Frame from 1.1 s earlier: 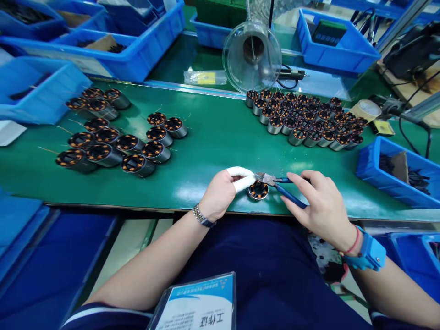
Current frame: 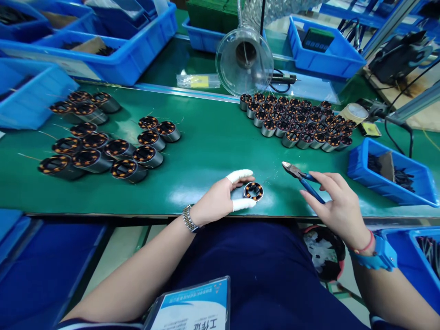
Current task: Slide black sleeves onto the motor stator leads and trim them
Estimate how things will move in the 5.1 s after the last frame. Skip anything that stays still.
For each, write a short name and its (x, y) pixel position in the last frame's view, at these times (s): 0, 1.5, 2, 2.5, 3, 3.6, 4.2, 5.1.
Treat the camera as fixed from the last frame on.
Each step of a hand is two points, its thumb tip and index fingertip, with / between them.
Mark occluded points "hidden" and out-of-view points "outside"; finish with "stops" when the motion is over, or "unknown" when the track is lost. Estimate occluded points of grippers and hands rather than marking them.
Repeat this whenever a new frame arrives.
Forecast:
blue-handled cutting pliers: (300, 175) (287, 188) (275, 183) (275, 183) (289, 188) (315, 186) stops
motor stator with copper windings: (253, 192) (246, 190) (247, 193) (248, 193) (247, 193) (247, 193) (283, 141) (278, 138)
left hand: (255, 203)/(254, 174) (259, 193)/(255, 172) (261, 180)/(258, 180) (261, 180)/(258, 181) (244, 182)/(240, 167) (242, 206)/(238, 177) (242, 201)/(235, 177) (259, 156)/(259, 151)
right hand: (304, 195)/(309, 175) (296, 205)/(298, 184) (285, 201)/(287, 179) (284, 201)/(287, 181) (300, 202)/(299, 183) (290, 203)/(286, 187) (281, 148)/(280, 149) (282, 147)/(273, 154)

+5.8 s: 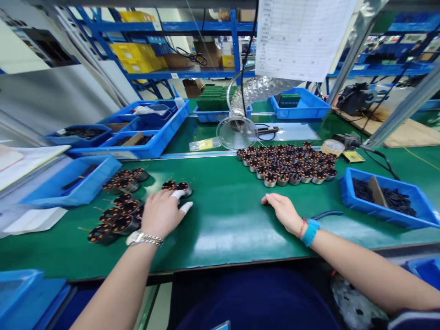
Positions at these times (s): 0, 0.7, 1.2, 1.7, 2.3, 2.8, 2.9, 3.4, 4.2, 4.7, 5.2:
motor stator with copper windings: (184, 189) (217, 207) (237, 230) (246, 243) stops
left hand: (193, 202)/(189, 193) (211, 213)/(218, 210) (243, 241)/(238, 219) (253, 258)/(253, 229) stops
right hand: (268, 195)/(263, 204) (361, 180)/(361, 184) (357, 186)/(357, 185) (291, 204)/(289, 206) (256, 219)/(256, 223) (255, 220)/(255, 222) (255, 220)/(255, 222) (255, 219)/(255, 222) (255, 220)/(255, 224) (254, 222)/(255, 227) (257, 227)/(254, 229)

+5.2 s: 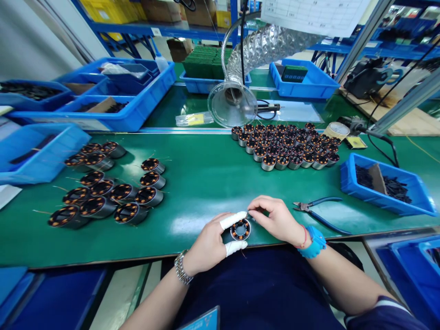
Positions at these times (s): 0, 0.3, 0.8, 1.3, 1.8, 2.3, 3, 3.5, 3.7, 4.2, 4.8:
motor stator with copper windings: (240, 229) (240, 229) (240, 229) (239, 229) (241, 229) (236, 250) (235, 226) (235, 226) (235, 225) (239, 225) (239, 226)
right hand: (251, 213)/(248, 215) (252, 213)/(249, 215) (251, 212)/(249, 215) (249, 212)/(245, 215) (244, 212)/(250, 219) (254, 240)/(252, 243) (254, 236)/(241, 225) (254, 236)/(240, 225) (256, 237)/(246, 221) (236, 237)/(232, 218) (238, 239)/(235, 218)

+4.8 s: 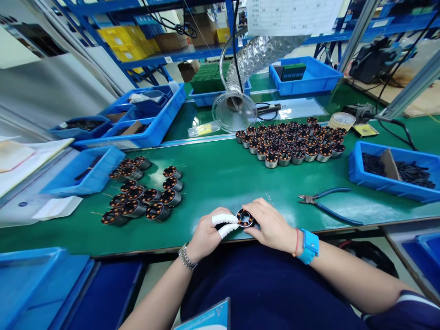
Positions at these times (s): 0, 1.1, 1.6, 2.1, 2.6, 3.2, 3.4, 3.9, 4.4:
blue-handled cutting pliers: (313, 200) (313, 200) (313, 200) (317, 193) (294, 199) (271, 198) (271, 198) (269, 197) (261, 200)
left hand: (237, 228)/(238, 226) (225, 207)/(225, 208) (250, 224)/(244, 204) (241, 208)/(244, 198) (256, 208)/(254, 197) (255, 200)/(255, 200) (254, 201)/(254, 200) (255, 199)/(255, 201) (245, 200)/(244, 200)
right hand: (245, 230)/(241, 211) (243, 228)/(246, 214) (299, 204)/(303, 183) (319, 202)/(320, 189) (297, 212)/(294, 193) (275, 211)/(274, 192) (275, 211)/(274, 193) (275, 209)/(275, 193) (269, 211)/(267, 193)

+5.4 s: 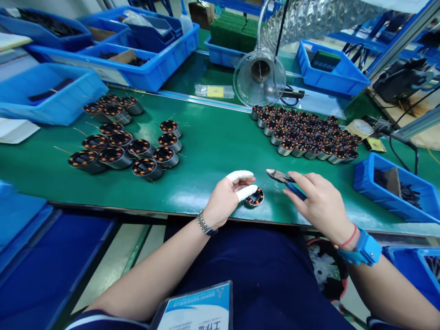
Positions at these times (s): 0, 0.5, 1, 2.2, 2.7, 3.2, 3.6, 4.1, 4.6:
blue-handled cutting pliers: (285, 179) (268, 189) (269, 189) (334, 190) stops
motor stator with copper windings: (254, 196) (254, 198) (254, 198) (263, 139) (265, 135) stops
motor stator with copper windings: (166, 157) (166, 157) (166, 157) (166, 157) (170, 157) (200, 165) (242, 193) (251, 202) (252, 203)
left hand: (257, 187)/(254, 178) (252, 189)/(251, 186) (253, 189)/(252, 186) (267, 142)/(265, 136) (191, 158)/(177, 145) (200, 170)/(200, 164) (250, 205)/(244, 190) (258, 213)/(261, 192) (257, 214)/(264, 189)
right hand: (286, 192)/(289, 176) (273, 202)/(273, 183) (273, 202)/(273, 185) (330, 199)/(335, 187) unknown

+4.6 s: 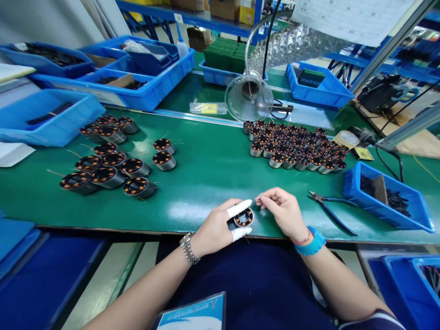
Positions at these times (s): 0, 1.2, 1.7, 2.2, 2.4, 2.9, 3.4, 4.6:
right hand: (262, 197)/(259, 200) (258, 202)/(255, 204) (259, 203)/(255, 204) (259, 203)/(255, 204) (258, 203)/(255, 204) (255, 205)/(253, 206) (250, 203)/(251, 208) (252, 214)/(254, 219)

